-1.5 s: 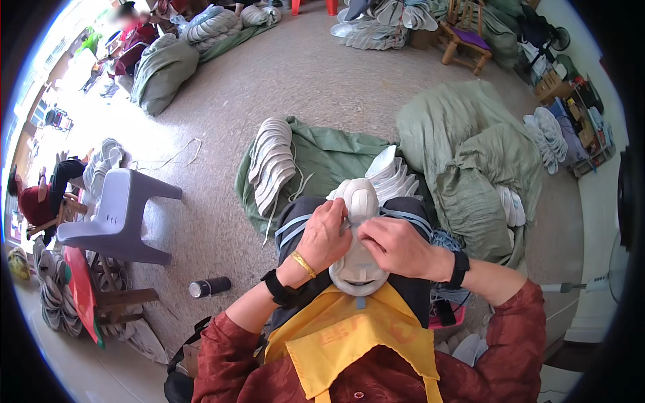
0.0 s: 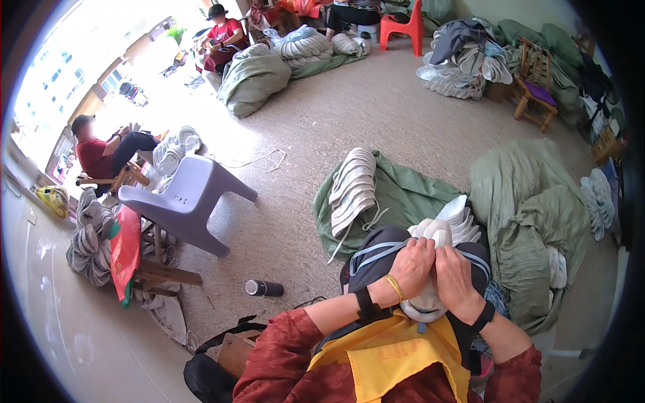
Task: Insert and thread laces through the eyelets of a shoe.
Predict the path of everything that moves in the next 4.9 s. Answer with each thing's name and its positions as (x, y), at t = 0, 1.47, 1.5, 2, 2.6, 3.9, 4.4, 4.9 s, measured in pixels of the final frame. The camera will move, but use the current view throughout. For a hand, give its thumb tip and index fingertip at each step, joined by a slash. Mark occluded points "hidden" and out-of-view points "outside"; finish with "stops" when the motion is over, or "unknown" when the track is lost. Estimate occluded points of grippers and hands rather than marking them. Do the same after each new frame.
white sneaker upper: (428, 272) (447, 273) (448, 272) (451, 271) (450, 271) (431, 272) (434, 273) (441, 271)
light blue shoelace: (433, 248) (460, 265) (461, 264) (464, 243) (464, 234) hidden (504, 178) (535, 275)
left hand: (425, 263)/(428, 252) (443, 272)/(448, 268) (443, 268)/(447, 264) (457, 250)/(456, 252) (457, 248)/(456, 251) (440, 264)/(437, 241) (438, 243)/(444, 239) (429, 280)/(426, 269)
right hand: (438, 265)/(436, 258) (477, 277)/(479, 275) (478, 273)/(478, 270) (476, 234)/(471, 232) (469, 238)/(462, 237) unknown

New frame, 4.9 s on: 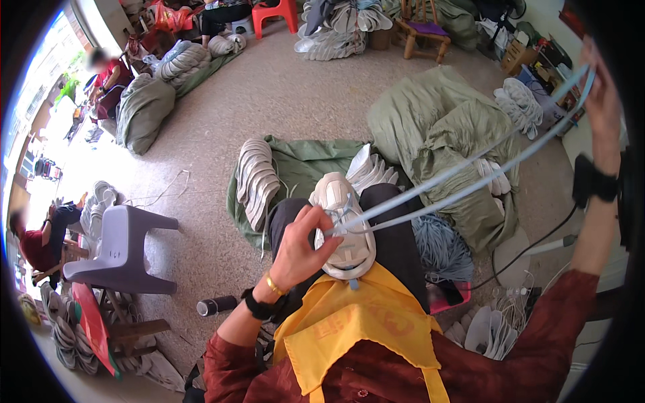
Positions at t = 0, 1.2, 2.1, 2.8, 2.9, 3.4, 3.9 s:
light blue shoelace: (443, 191) (337, 219) (339, 219) stops
left hand: (336, 238)/(327, 229) (315, 226)/(309, 220) (321, 211)/(316, 219) (323, 219)/(317, 215) (322, 216)/(317, 213) (319, 213)/(318, 208) (327, 231)/(319, 226)

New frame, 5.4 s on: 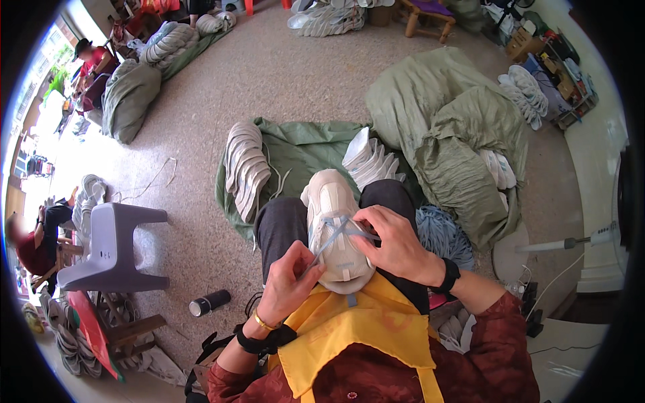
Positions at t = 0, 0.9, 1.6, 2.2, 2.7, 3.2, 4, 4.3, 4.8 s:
light blue shoelace: (340, 229) (334, 224) (335, 223) (338, 222) (339, 221) stops
left hand: (321, 266)/(309, 266) (314, 253)/(308, 251) (310, 249)/(308, 247) (304, 251)/(302, 251) (239, 267)/(236, 264) (211, 258)/(209, 261) (111, 263)/(109, 263) (103, 269)/(103, 270) (105, 251)/(104, 252)
right hand: (355, 239)/(360, 221) (353, 224)/(354, 217) (356, 235)/(356, 228) (369, 234)/(370, 231) (442, 211)/(442, 209) (473, 205)/(473, 203) (525, 204)/(525, 203) (532, 200)/(531, 197) (541, 210)/(540, 212)

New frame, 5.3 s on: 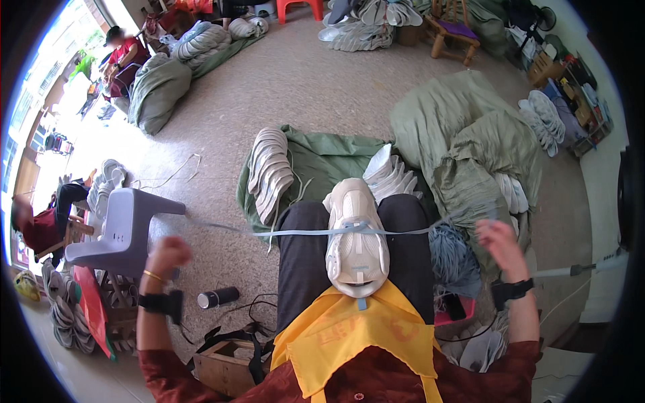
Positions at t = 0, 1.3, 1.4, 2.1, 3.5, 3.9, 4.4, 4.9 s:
left hand: (187, 250)/(187, 253) (318, 251)/(306, 247) (318, 252)/(306, 247) (327, 226)/(310, 226) (335, 225)/(318, 225) (332, 226)/(323, 227) (342, 236)/(334, 231) (339, 239)/(333, 234)
right hand: (485, 228)/(479, 223) (374, 223)/(369, 215) (373, 223)/(368, 215) (373, 224)/(369, 218) (375, 220)/(380, 213) (373, 231)/(376, 223) (378, 227)/(373, 218) (375, 236)/(370, 229)

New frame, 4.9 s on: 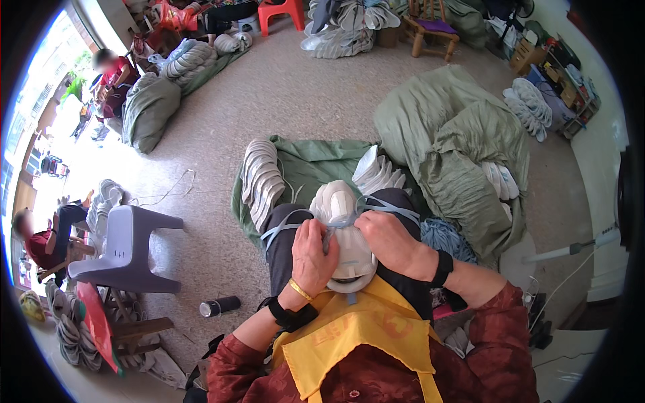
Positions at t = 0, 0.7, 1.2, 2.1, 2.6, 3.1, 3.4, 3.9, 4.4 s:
light blue shoelace: (341, 222) (337, 222) (338, 219) (344, 225) (343, 229) (347, 229) (345, 229) (351, 236) (345, 232)
left hand: (330, 237)/(323, 231) (330, 232)/(324, 225) (327, 234)/(324, 227) (276, 236)/(271, 245) (208, 258)/(203, 263) (326, 228)/(320, 222) (327, 238)/(323, 233) (334, 237)/(328, 227) (332, 238)/(323, 235)
right hand: (364, 232)/(358, 224) (338, 230)/(341, 229) (337, 229)/(340, 228) (440, 218)/(444, 225) (472, 214)/(471, 215) (379, 233)/(379, 233) (371, 235)/(375, 236) (414, 242)/(416, 244) (364, 234)/(363, 229)

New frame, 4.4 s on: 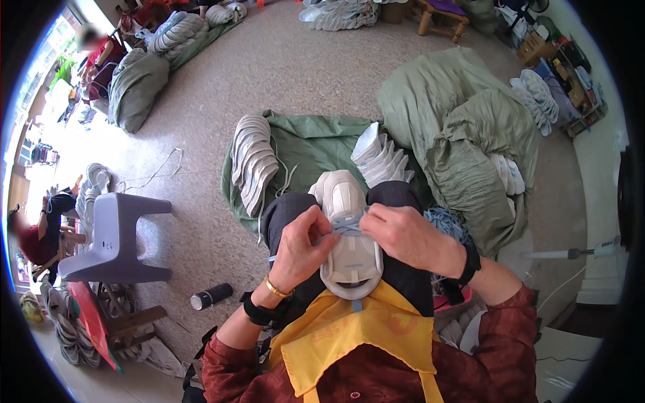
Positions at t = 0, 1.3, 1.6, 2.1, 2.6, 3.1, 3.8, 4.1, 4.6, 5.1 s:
left hand: (334, 236)/(324, 232) (261, 292)/(251, 288) (287, 280)/(277, 279) (278, 272)/(266, 270) (269, 275)/(256, 272) (263, 250)/(252, 252) (265, 253)/(257, 253) (246, 260)/(242, 261) (178, 267)/(176, 268) (134, 269)/(132, 271)
right hand: (371, 235)/(370, 229) (371, 226)/(375, 220) (361, 224)/(362, 217) (371, 235)/(373, 229) (375, 243)/(377, 236) (364, 244)/(366, 238) (381, 240)/(381, 236) (414, 226)/(415, 223) (507, 220)/(506, 217) (526, 224)/(524, 221)

